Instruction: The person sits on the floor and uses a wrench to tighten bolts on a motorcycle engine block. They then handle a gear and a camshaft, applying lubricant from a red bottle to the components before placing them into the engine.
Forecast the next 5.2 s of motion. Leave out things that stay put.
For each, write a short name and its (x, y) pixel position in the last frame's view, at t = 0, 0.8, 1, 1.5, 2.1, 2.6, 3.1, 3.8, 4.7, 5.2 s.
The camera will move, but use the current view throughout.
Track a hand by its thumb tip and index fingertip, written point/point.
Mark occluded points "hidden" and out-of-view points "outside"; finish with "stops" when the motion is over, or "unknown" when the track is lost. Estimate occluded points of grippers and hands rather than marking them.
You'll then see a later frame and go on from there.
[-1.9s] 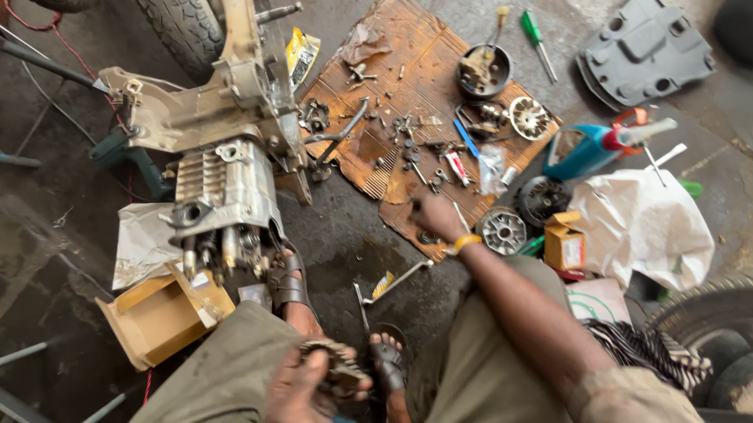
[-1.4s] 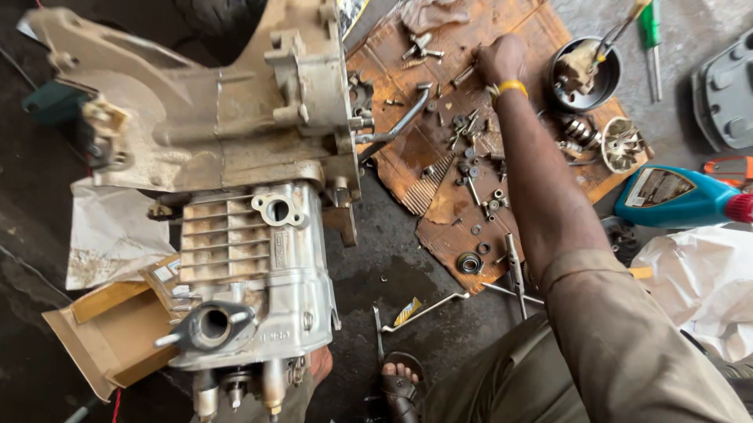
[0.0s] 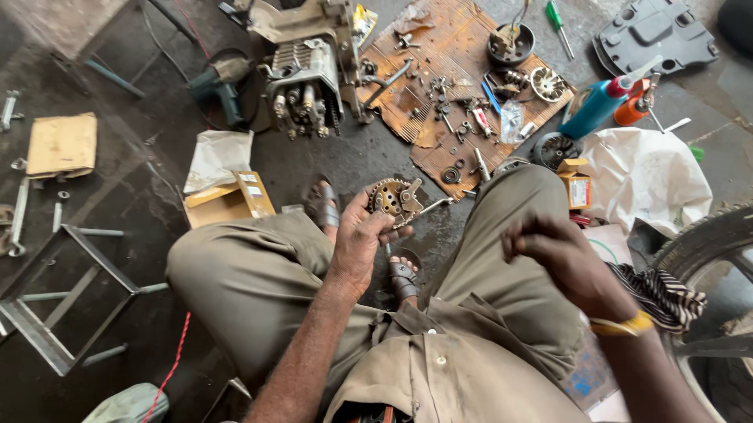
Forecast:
round metal cam sprocket gear: (394, 202) (407, 184) (409, 195) hidden hidden hidden hidden hidden hidden hidden
left hand: (388, 216)/(396, 191) (342, 156)/(335, 150) (285, 164)/(290, 166) (196, 126)/(194, 123) (299, 248)/(292, 249) (283, 266)/(278, 264) (271, 233)/(267, 229) (349, 147)/(348, 150) (324, 115)/(311, 102) (361, 135)/(344, 129)
right hand: (523, 246)/(517, 242) (391, 165)/(395, 177) (392, 176)/(399, 183) (430, 181)/(437, 174) (397, 125)/(394, 103) (426, 123)/(416, 95) (444, 106)/(434, 79) (375, 26)/(375, 44) (396, 42)/(412, 41) (428, 50)/(439, 51)

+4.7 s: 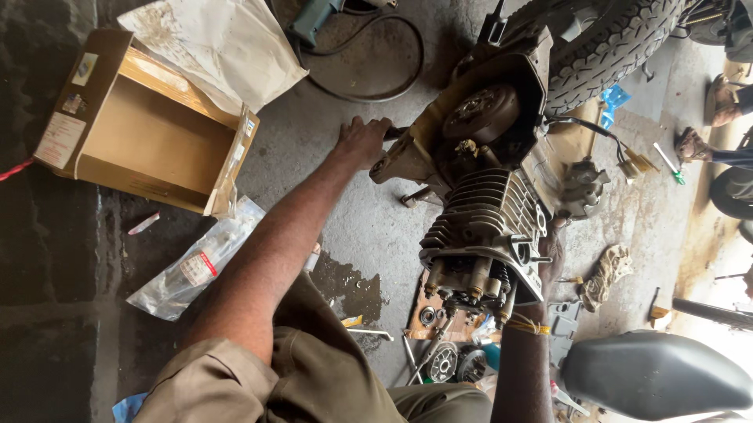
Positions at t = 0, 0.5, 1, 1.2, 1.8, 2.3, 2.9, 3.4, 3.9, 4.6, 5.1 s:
left hand: (386, 155)/(388, 125) (396, 223)/(384, 189) (346, 257)/(355, 228) (326, 290)/(339, 271) (325, 284)/(332, 273) (321, 274)/(329, 266) (266, 335)/(275, 321) outside/(114, 372) outside outside outside
right hand: (516, 222)/(516, 225) (526, 265)/(522, 261) (513, 273)/(515, 268) (476, 293)/(483, 288) (486, 344)/(494, 331) (465, 410)/(493, 394) outside outside outside outside outside

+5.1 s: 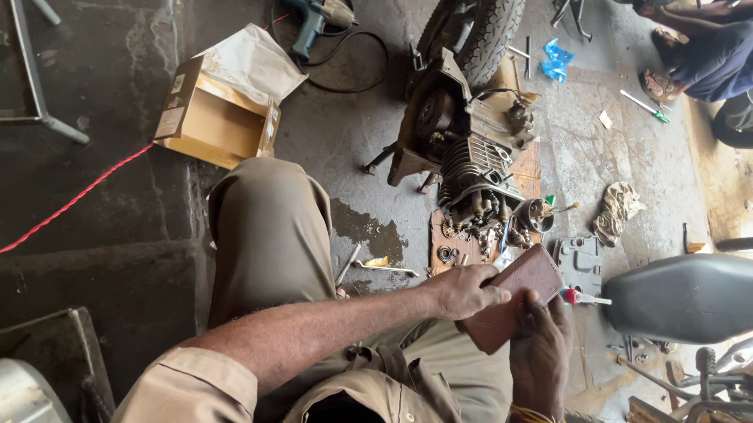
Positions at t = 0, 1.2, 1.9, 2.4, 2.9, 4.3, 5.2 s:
phone in brown leather case: (512, 298) (508, 282) (503, 308) hidden hidden hidden (388, 408)
long red-handled screwdriver: hidden hidden hidden hidden hidden outside (665, 351)
left hand: (510, 295)/(499, 289) (492, 342)/(465, 252) (485, 347)/(471, 274) (453, 288)/(448, 290) (411, 284)/(409, 270) (389, 272)/(383, 248) (415, 104)/(407, 105)
right hand: (536, 299)/(541, 287) (517, 306)/(513, 293) (521, 322)/(518, 304) outside/(507, 398) outside outside (570, 342)/(560, 338)

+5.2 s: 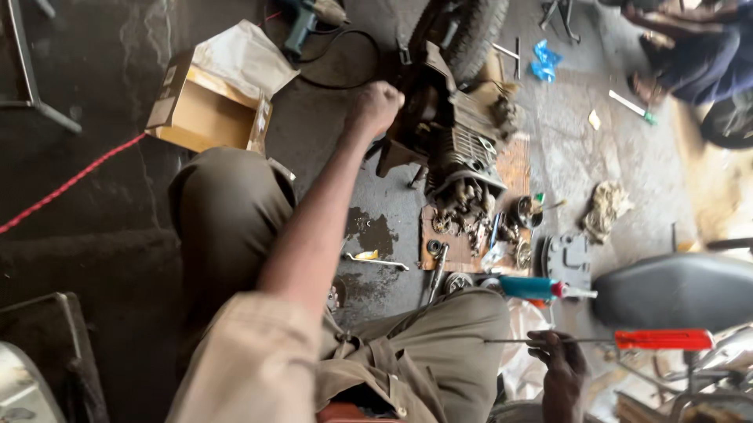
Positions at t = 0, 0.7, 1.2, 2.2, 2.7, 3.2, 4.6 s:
long red-handled screwdriver: (647, 340) (522, 331) (413, 324) (401, 279) (397, 273) (387, 274) (391, 270)
left hand: (402, 96)/(395, 97) (453, 94)/(430, 79) (452, 117)/(427, 90) (449, 111)/(424, 87) (455, 101)/(427, 75) (452, 96)/(438, 67) (449, 97)/(436, 66)
right hand: (554, 332)/(546, 329) (435, 249)/(432, 224) (421, 279)/(411, 250) (428, 244)/(414, 222) (420, 233)/(413, 217) (410, 234)/(403, 214) (415, 231)/(406, 213)

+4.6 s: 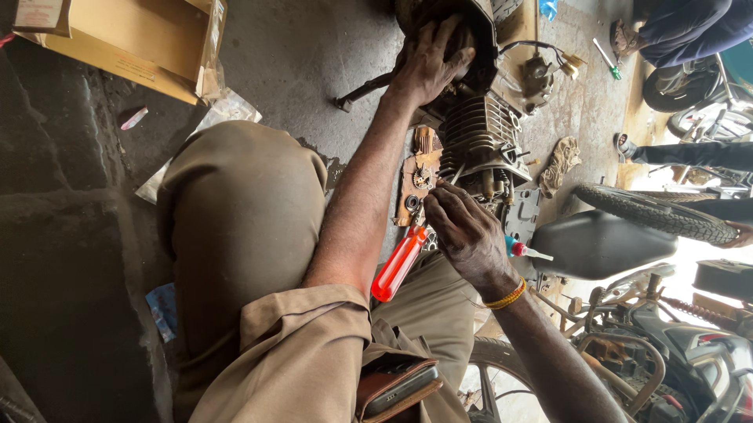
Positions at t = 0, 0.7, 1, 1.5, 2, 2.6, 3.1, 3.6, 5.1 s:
long red-handled screwdriver: (401, 261) (400, 263) (397, 262) (398, 260) (398, 256) (395, 258) (393, 257) hidden (382, 248)
left hand: (491, 46)/outside (493, 65)/outside (493, 50)/outside (487, 23)/outside (496, 66)/outside (491, 57)/outside (484, 58)/outside (479, 58)/(464, 29) (476, 64)/(446, 3)
right hand: (430, 216)/(426, 198) (428, 219)/(425, 200) (426, 217)/(423, 197) (429, 215)/(424, 196) (428, 210)/(424, 194) (427, 213)/(424, 196) (425, 213)/(422, 195) (391, 228)/(388, 195) (417, 212)/(411, 191)

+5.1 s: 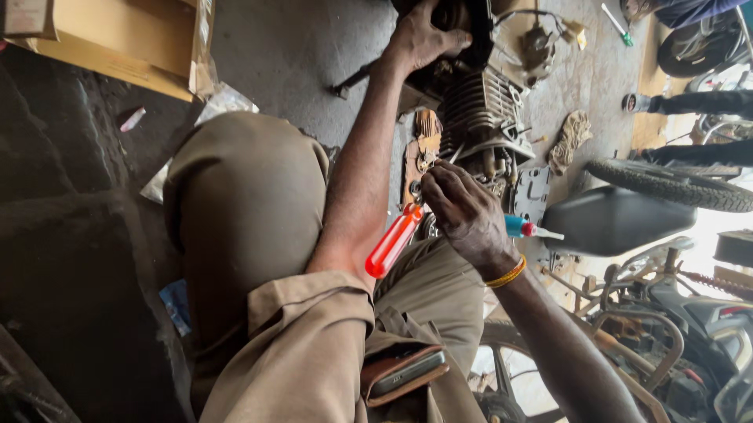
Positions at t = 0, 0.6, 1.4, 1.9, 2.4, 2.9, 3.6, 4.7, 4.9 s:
long red-handled screwdriver: (397, 239) (388, 217) (385, 212) (402, 249) (397, 241) (551, 341) hidden hidden hidden
left hand: (488, 37)/outside (493, 33)/outside (494, 32)/outside (491, 33)/outside (485, 36)/outside (449, 9)/outside (398, 114)/(380, 91) (343, 116)/(343, 98) (336, 109)/(332, 96)
right hand: (432, 199)/(425, 177) (432, 186)/(422, 162) (431, 183)/(423, 159) (429, 196)/(425, 182) (428, 192)/(422, 176) (536, 289)/(546, 273) (461, 265)/(459, 264) (468, 171)/(472, 170) (475, 176)/(480, 166)

